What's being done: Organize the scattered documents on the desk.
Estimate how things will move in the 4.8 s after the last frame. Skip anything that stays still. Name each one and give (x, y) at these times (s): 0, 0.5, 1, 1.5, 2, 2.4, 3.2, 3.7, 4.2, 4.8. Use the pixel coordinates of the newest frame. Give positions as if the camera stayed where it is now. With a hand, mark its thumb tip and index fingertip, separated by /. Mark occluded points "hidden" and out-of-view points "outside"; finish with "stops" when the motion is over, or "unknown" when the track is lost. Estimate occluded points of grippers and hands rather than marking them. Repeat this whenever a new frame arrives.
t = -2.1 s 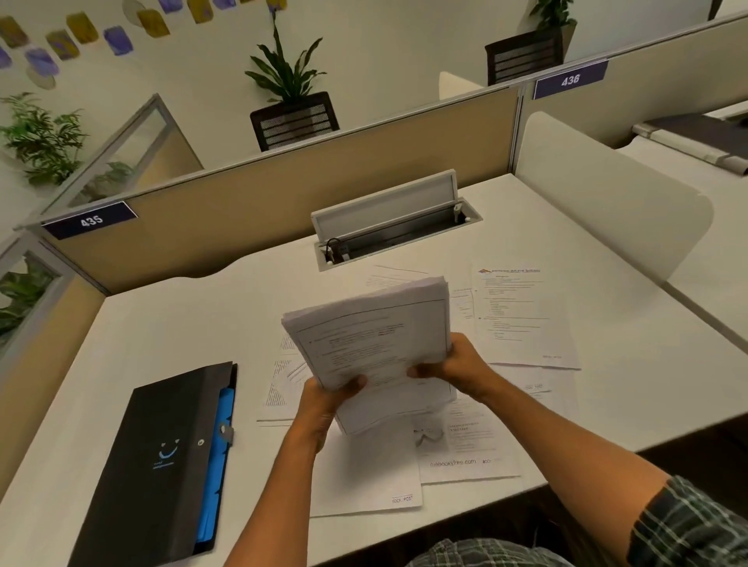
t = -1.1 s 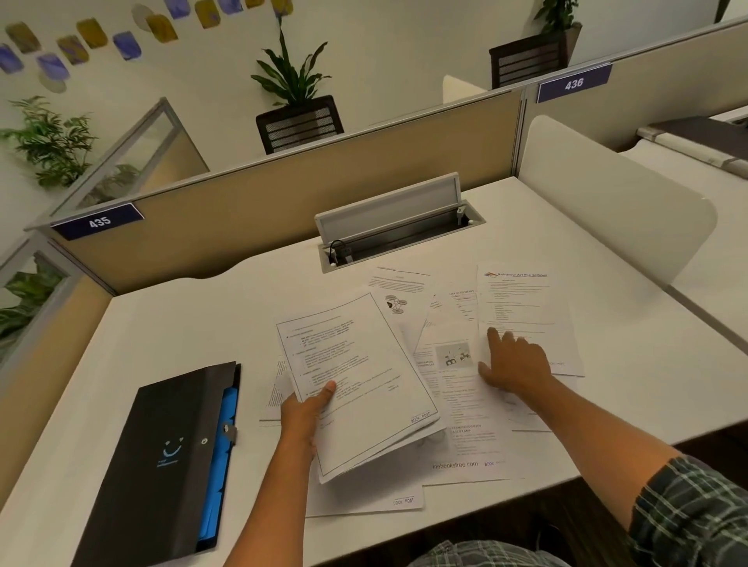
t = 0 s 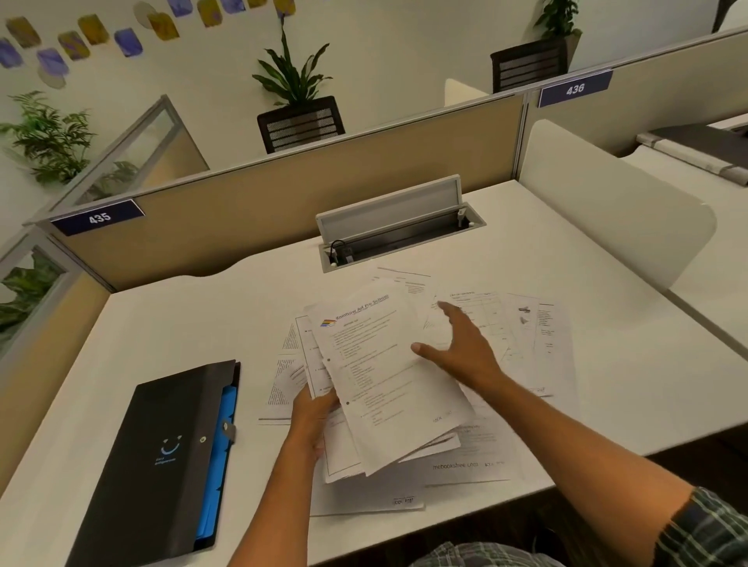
stack of white papers: (368, 403) (382, 356) (370, 351) (336, 405) (337, 413) (339, 407) (387, 396) (414, 346) (409, 346) (441, 338)
sheet with rainbow logo: (386, 374) (386, 343) (374, 349) (338, 399) (337, 406) (341, 401) (331, 355) hidden hidden hidden
sheet with circular diagram: (400, 286) (400, 286) (400, 286) (400, 286) (366, 296) (383, 296) (402, 356) (418, 342) (412, 357) (436, 342)
sheet with half page of text: (372, 491) (372, 491) (372, 491) (372, 491) (372, 491) (372, 491) (372, 491) (372, 491) (372, 491) (361, 431)
left hand: (348, 379)/(343, 371) (365, 356)/(353, 342) (365, 373)/(346, 358) (312, 406)/(296, 402) (313, 415)/(300, 412) (319, 409)/(304, 407) (361, 388)/(362, 382) (382, 346)/(390, 347) (383, 379)/(370, 368) (341, 419)/(305, 420)
right hand: (412, 345)/(436, 307) (412, 360)/(416, 336) (404, 362)/(403, 346) (394, 380)/(390, 340) (415, 351)/(414, 350) (435, 296)/(436, 282) (444, 323)/(448, 316) (440, 318)/(450, 297) (446, 356)/(447, 354) (470, 345)/(476, 342)

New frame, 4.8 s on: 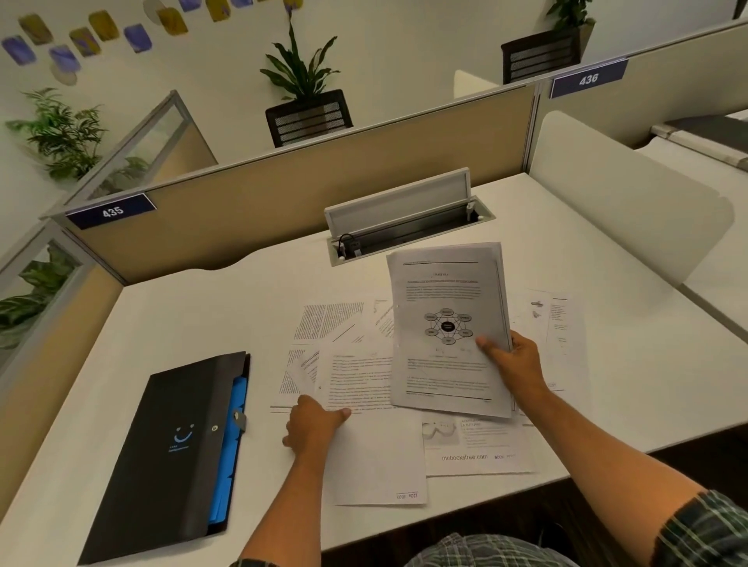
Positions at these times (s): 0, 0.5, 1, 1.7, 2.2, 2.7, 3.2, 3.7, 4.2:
stack of white papers: (450, 331) (466, 327) (416, 339) (387, 325) (386, 347) (366, 357) (352, 386) (354, 385) (396, 390)
sheet with circular diagram: (449, 327) (463, 323) (451, 310) hidden hidden hidden hidden hidden hidden
sheet with half page of text: (372, 419) (336, 377) (389, 352) (381, 328) (388, 351) (370, 359) (356, 387) (359, 388) (358, 372)
sheet with two product photos: (475, 437) (475, 437) (475, 437) (475, 437) (475, 437) (475, 437) (464, 390) (480, 307) (432, 368)
left hand: (349, 410)/(314, 411) (296, 370)/(295, 365) (355, 349)/(344, 352) (351, 332)/(351, 333) (373, 372)/(363, 361) (342, 364)/(334, 361) (330, 389)/(318, 383) (332, 387)/(319, 381) (374, 376)/(365, 364)
right hand: (479, 338)/(485, 335) (494, 335)/(498, 330) (431, 347)/(434, 337) (433, 327)/(427, 304) (423, 363)/(420, 347) (460, 380)/(500, 358) (485, 350)/(487, 356) (517, 285)/(518, 287) (460, 315)/(462, 316)

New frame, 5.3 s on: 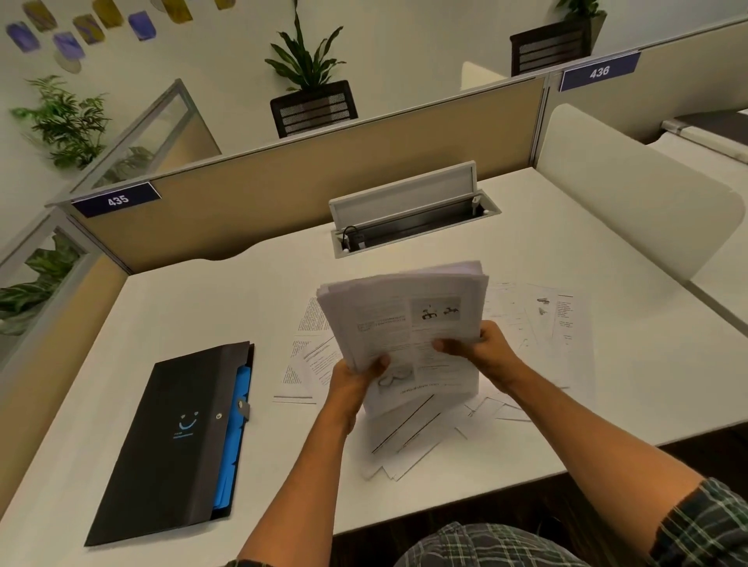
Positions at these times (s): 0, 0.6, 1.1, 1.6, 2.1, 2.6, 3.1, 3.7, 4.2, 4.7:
stack of white papers: (408, 337) (459, 303) (474, 297) (485, 302) (434, 321) (401, 339) (377, 339) (380, 349) (366, 384) (368, 397)
sheet with two product photos: (408, 339) (455, 306) (479, 301) (487, 305) (494, 319) hidden hidden hidden hidden hidden
sheet with short paragraphs and ruled footer: (368, 403) (368, 403) (354, 373) (350, 354) (408, 330) (393, 334) (375, 338) (386, 350) (371, 383) (372, 395)
article sheet with grey picture: hidden hidden hidden (467, 361) (467, 361) (467, 361) (467, 361) (467, 361) (467, 361) (456, 338)
left hand: (392, 357)/(383, 345) (358, 397)/(297, 378) (335, 388)/(311, 377) (328, 341)/(335, 321) (365, 325)/(355, 319) (356, 332)/(354, 335) (346, 354)/(338, 330) (362, 365)/(353, 350) (350, 397)/(343, 382) (351, 405)/(344, 391)
right hand: (438, 342)/(434, 325) (477, 315)/(483, 305) (491, 311)/(497, 302) (503, 306)/(512, 297) (455, 323)/(457, 314) (435, 314)/(425, 320) (407, 342)/(408, 322) (420, 314)/(414, 328) (484, 349)/(510, 323) (485, 353)/(513, 331)

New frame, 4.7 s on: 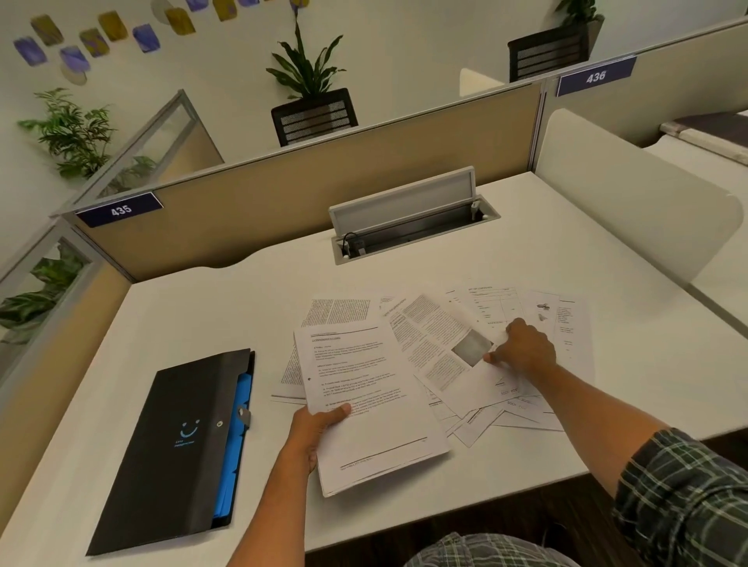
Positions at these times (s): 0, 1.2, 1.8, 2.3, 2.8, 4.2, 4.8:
stack of white papers: (368, 403) (363, 391) (368, 376) (387, 373) (408, 370) (392, 395) (383, 417)
sheet with short paragraphs and ruled footer: (368, 403) (363, 391) (348, 347) hidden hidden hidden hidden
article sheet with grey picture: (446, 347) (449, 296) (402, 414) (399, 378) (397, 346) (394, 386) (384, 413)
left hand: (351, 412)/(344, 398) (349, 402)/(341, 388) (362, 392)/(365, 392) unknown
right hand: (485, 358)/(512, 336) (453, 264)/(462, 258) (388, 314)/(385, 302) (406, 312)/(450, 281) (429, 317)/(431, 308) (429, 351)/(431, 351) (462, 374)/(498, 351)

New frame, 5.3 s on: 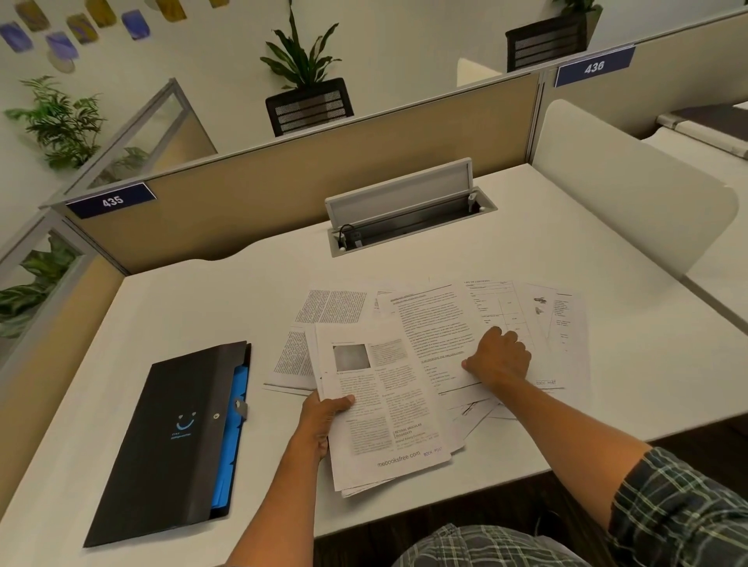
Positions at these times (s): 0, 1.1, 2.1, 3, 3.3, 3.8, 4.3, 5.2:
stack of white papers: (381, 406) (383, 408) (383, 394) (379, 339) (380, 333) (373, 378) (373, 387) (388, 369)
sheet with dense text: (444, 337) (440, 335) (388, 365) (374, 324) (376, 323) (373, 371) (370, 381) hidden
sheet with contents table: (499, 311) (499, 311) (499, 311) (499, 311) (499, 311) (499, 311) (466, 315) (382, 343)
left hand: (355, 404)/(352, 388) (355, 410)/(351, 392) (351, 375)/(351, 367) (361, 360)/(346, 335) (363, 353)/(351, 339) (353, 378)/(345, 371) (353, 391)/(346, 382) (357, 360)/(359, 353)
right hand: (467, 361)/(494, 343) (477, 335)/(483, 333) (427, 350)/(438, 338) (405, 337)/(404, 314) (405, 339)/(403, 324) (487, 354)/(536, 339) (512, 331)/(521, 334) (421, 334)/(427, 319)

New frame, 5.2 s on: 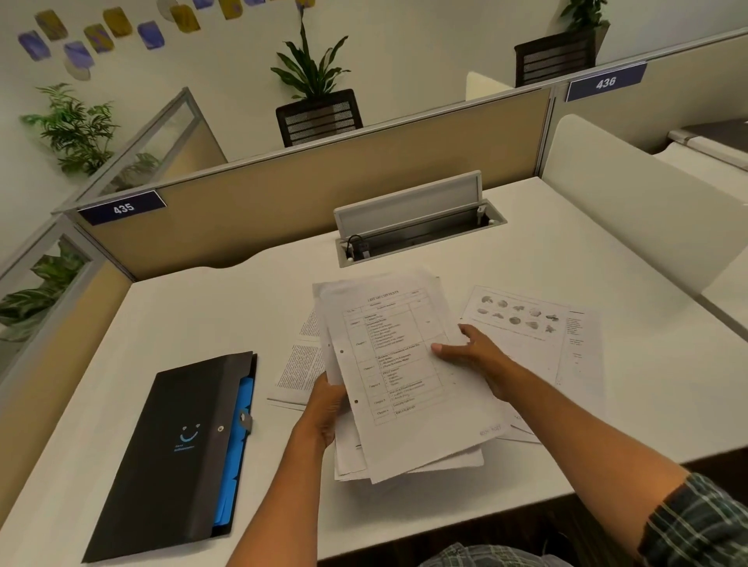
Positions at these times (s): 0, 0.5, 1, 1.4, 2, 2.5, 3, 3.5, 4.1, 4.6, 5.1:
stack of white papers: (397, 386) (396, 341) (421, 351) (479, 320) (483, 318) (501, 312) (510, 311) (509, 312) (508, 313) (450, 342) (439, 341)
sheet with contents table: (403, 372) (398, 343) (419, 351) (474, 317) (487, 316) (505, 312) (515, 309) (513, 310) (518, 316) (474, 392) (461, 421)
sheet with four text blocks: (302, 357) (302, 357) (302, 357) (302, 357) (340, 347) (388, 349) (391, 341) (390, 342) (392, 315) (443, 312) (424, 324)
left hand: (366, 376)/(367, 368) (380, 362)/(362, 333) (382, 378)/(372, 367) (358, 405)/(334, 383) (340, 395)/(339, 384) (388, 388)/(435, 353) (433, 399)/(409, 382) (419, 401)/(415, 387) (360, 356)/(365, 341) (443, 351)/(470, 321) (393, 316)/(359, 295)
right hand: (432, 350)/(438, 334) (425, 348)/(425, 323) (443, 352)/(449, 345) (498, 332)/(504, 319) (498, 330)/(509, 316) (514, 325)/(526, 312) (525, 324)/(536, 313) (523, 323)/(537, 311) (526, 320)/(538, 311) (470, 325)/(470, 314) (467, 337)/(463, 327)

